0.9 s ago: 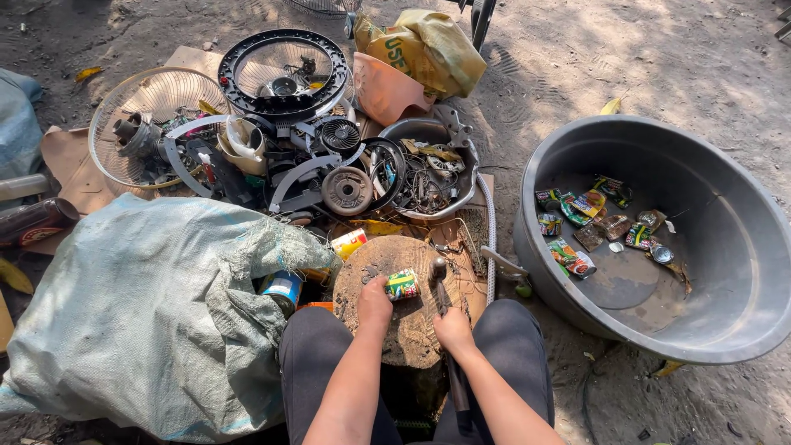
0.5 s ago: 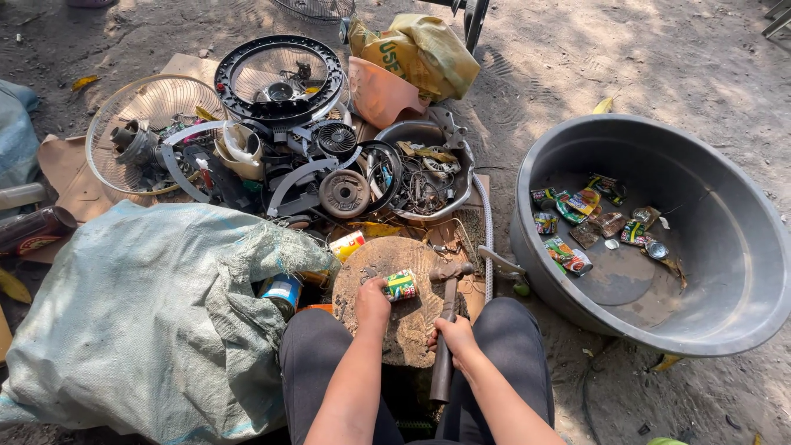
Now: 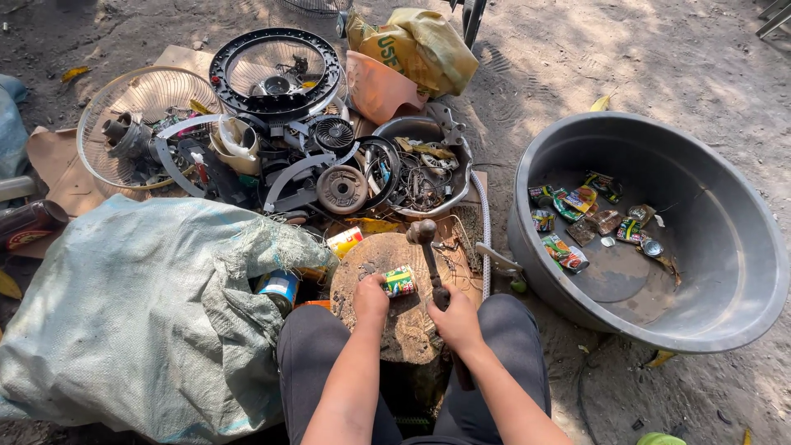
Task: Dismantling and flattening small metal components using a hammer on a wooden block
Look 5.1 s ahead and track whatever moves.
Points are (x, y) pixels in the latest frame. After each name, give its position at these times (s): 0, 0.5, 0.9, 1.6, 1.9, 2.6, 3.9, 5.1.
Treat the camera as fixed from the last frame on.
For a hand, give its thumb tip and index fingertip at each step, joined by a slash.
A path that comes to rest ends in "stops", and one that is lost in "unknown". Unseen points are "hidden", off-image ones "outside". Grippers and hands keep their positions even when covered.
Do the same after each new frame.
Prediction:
dark-handled ball-peen hammer: (441, 297) (428, 311) (433, 302) (441, 288) (433, 313) (430, 317) (445, 307) (427, 317)
right hand: (428, 304)/(434, 293) (419, 322)/(423, 319) (421, 310)/(426, 305) (430, 295)/(434, 290) (427, 321)/(429, 321) (423, 324)/(427, 322) (437, 317)/(437, 315) (419, 324)/(422, 323)

